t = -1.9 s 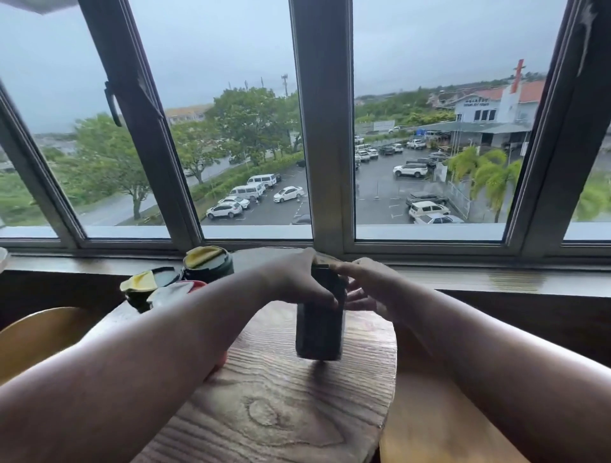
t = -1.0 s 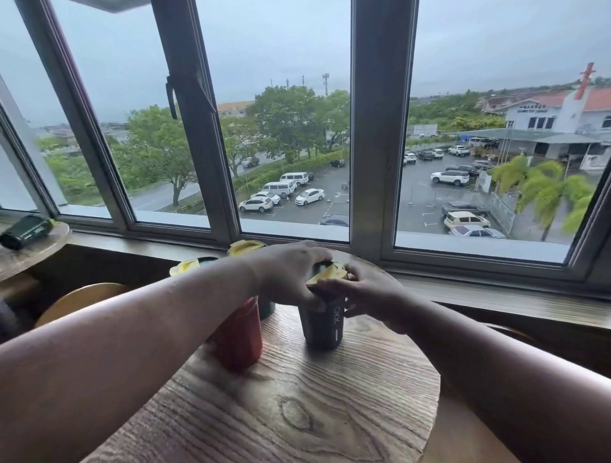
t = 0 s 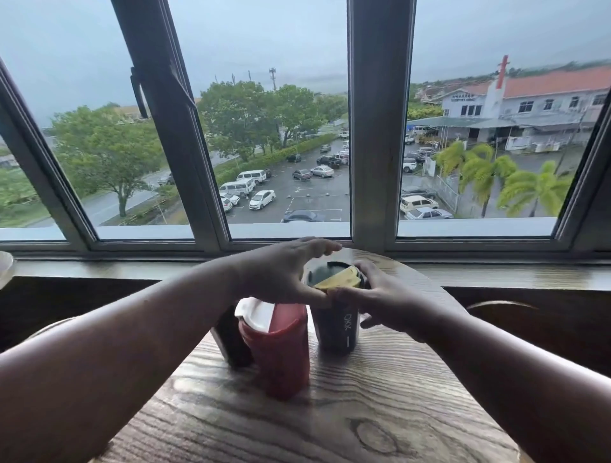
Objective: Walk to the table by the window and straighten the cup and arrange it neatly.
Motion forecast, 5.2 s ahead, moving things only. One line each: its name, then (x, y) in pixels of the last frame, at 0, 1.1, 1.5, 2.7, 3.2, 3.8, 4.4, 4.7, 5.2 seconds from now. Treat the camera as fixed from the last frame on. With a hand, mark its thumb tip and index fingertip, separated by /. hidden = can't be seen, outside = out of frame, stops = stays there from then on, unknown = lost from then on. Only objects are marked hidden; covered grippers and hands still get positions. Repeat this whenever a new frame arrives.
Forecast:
dark green tumbler with yellow lid flap: (336, 308) (323, 313) (305, 310) (300, 300) (283, 292) (258, 280) stops
dark green tumbler with yellow lid flap: (232, 339) (230, 323) (235, 322) (235, 322) (237, 321) (246, 319) stops
dark green tumbler with yellow lid flap: (278, 277) (278, 277) (281, 271) (280, 268) (263, 270) stops
red tumbler with white lid flap: (277, 346) (277, 346) (277, 346) (277, 346) (277, 343) (286, 345) (282, 351) (283, 353) (288, 352)
left hand: (325, 299)/(337, 243) (227, 312)/(248, 266) (282, 279)/(286, 240) (285, 273)/(285, 232) (220, 331)/(240, 267) (227, 326)/(249, 259) (232, 322)/(243, 258) (237, 321)/(245, 255) (238, 328)/(247, 256)
right hand: (329, 294)/(337, 275) (323, 297)/(328, 274) (293, 281)/(319, 260) (290, 274)/(316, 260) (251, 366)/(258, 277) (266, 366)/(264, 278) (252, 370)/(257, 289) (249, 364)/(258, 296) (260, 377)/(269, 291)

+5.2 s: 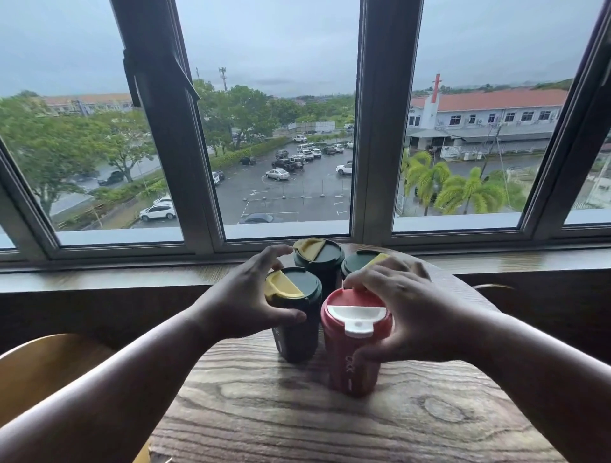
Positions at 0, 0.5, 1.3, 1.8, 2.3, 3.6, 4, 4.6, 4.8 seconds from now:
dark green tumbler with yellow lid flap: (363, 272) (363, 272) (363, 272) (369, 286) (373, 283) (377, 281) (380, 287) stops
left hand: (302, 321)/(298, 250) (297, 322)/(299, 251) (303, 308)/(300, 248) (335, 259)/(317, 238) (322, 265)/(329, 238) (329, 265)/(330, 231) (310, 306)/(309, 256) (301, 320)/(294, 248) (300, 322)/(294, 249)
right hand: (353, 364)/(336, 281) (362, 356)/(337, 286) (357, 330)/(340, 273) (352, 268)/(382, 255) (355, 276)/(375, 254) (372, 280)/(365, 246) (326, 256)/(319, 225) (323, 273)/(304, 236) (322, 275)/(303, 239)

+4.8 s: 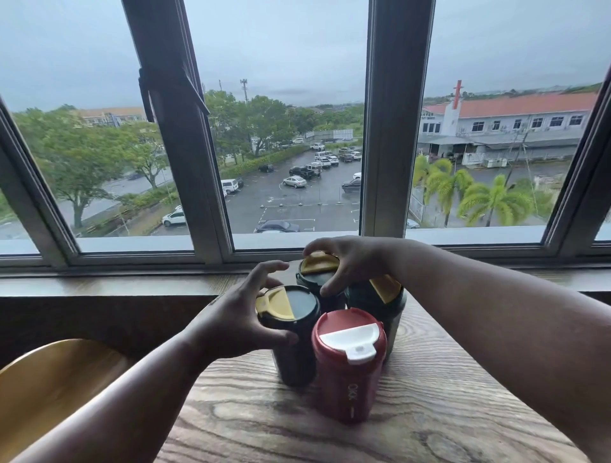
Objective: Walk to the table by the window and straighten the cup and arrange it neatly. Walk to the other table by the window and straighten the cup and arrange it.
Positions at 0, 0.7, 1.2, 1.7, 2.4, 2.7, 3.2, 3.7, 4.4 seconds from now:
dark green tumbler with yellow lid flap: (291, 335) (292, 338) (298, 336) (310, 303) (310, 303) (310, 303) (310, 303) (310, 303) hidden
left hand: (294, 344)/(291, 267) (299, 347)/(289, 268) (298, 351)/(284, 277) (375, 403)/(366, 293) (376, 390)/(363, 284) (375, 390)/(368, 275) (333, 285)/(326, 252) (239, 275)/(229, 279) outside
right hand: (322, 294)/(304, 254) (354, 293)/(339, 247) (389, 329)/(366, 268) (399, 331)/(368, 265) (395, 329)/(367, 265) (396, 326)/(368, 264) (387, 265)/(370, 244) (297, 257)/(292, 257) outside

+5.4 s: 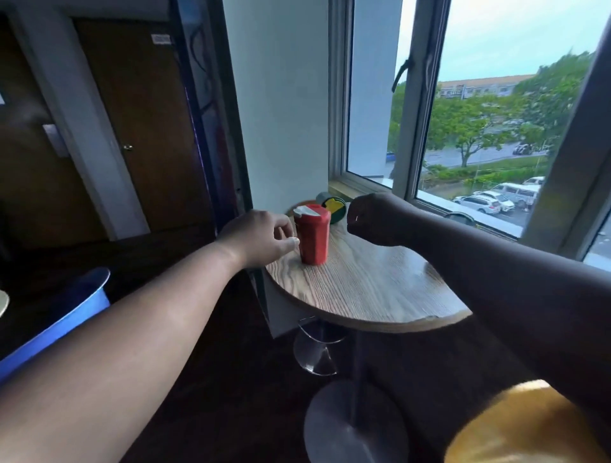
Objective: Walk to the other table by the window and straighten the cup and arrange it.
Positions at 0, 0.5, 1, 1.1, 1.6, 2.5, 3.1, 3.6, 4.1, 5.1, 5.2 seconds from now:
red tumbler with white lid flap: (312, 234) (312, 234) (325, 232) (339, 228) (363, 232) stops
dark green tumbler with yellow lid flap: (330, 207) (330, 207) (330, 207) (330, 207) (330, 207) (332, 204) (351, 200) (361, 203) (362, 200) hidden hidden
dark green tumbler with yellow lid flap: (459, 221) (459, 221) (459, 221) (459, 221) (459, 221) (459, 221) (459, 221) (459, 221) (459, 221) (452, 241) (451, 239)
left hand: (297, 237)/(290, 239) (297, 216)/(309, 193) (321, 231)/(338, 198) (336, 228)/(347, 195) (372, 227)/(372, 199) (336, 214)/(331, 195) (351, 189)/(352, 185) (363, 186)/(363, 196) (368, 179)/(366, 192) (467, 230)/(460, 220) (467, 230)/(458, 221)
right hand: (342, 223)/(349, 227) (320, 213)/(325, 206) (326, 222)/(337, 216) (341, 220)/(348, 213) (374, 220)/(369, 213) (342, 210)/(347, 200) (356, 202)/(360, 208) (366, 196)/(376, 213) (377, 190)/(386, 203) (474, 224)/(469, 237) (473, 225)/(462, 234)

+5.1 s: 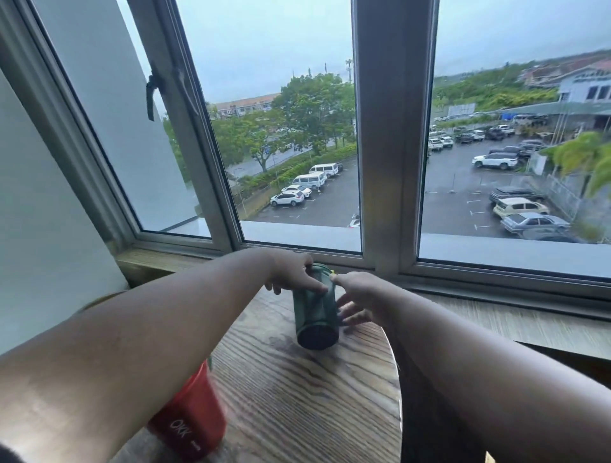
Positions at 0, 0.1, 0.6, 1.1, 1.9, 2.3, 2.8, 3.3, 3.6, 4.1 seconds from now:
dark green tumbler with yellow lid flap: hidden hidden hidden (154, 345) (150, 334) (159, 327) stops
dark green tumbler with yellow lid flap: (316, 307) (314, 307) (293, 313) (257, 331) (238, 340) (228, 343) (227, 342) (230, 340) stops
left hand: (328, 290)/(310, 273) (328, 291)/(309, 276) (297, 304)/(283, 268) (245, 345)/(237, 299) (192, 316)/(184, 284) (170, 326)/(171, 286) (171, 308)/(163, 291) (171, 309)/(161, 294) (167, 306)/(150, 295) (162, 307)/(146, 292)
right hand: (330, 276)/(330, 293) (329, 278)/(323, 295) (294, 286)/(310, 266) (242, 327)/(260, 281) (231, 336)/(239, 293) (226, 352)/(224, 300) (218, 343)/(228, 295) (221, 323)/(233, 294) (232, 313)/(228, 295) (238, 300)/(228, 296)

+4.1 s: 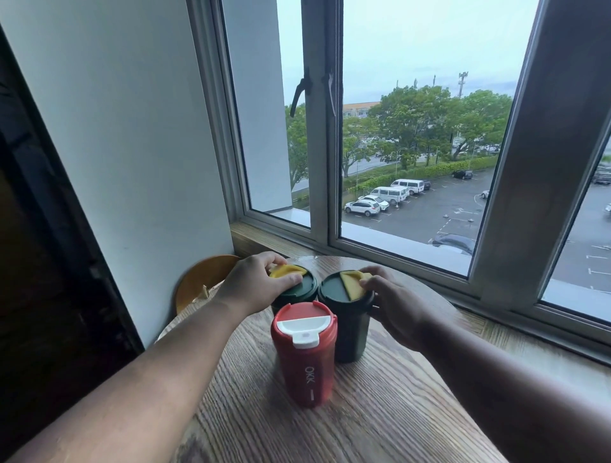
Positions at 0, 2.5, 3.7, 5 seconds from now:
dark green tumbler with yellow lid flap: (293, 290) (282, 300) (271, 274) (271, 274)
dark green tumbler with yellow lid flap: (347, 316) (336, 302) (344, 306) (344, 305)
left hand: (300, 273)/(285, 258) (280, 314)/(312, 269) (294, 374)/(326, 296) (298, 371)/(312, 299)
right hand: (361, 285)/(352, 279) (337, 316)/(330, 258) (344, 314)/(338, 262) (344, 313)/(337, 264)

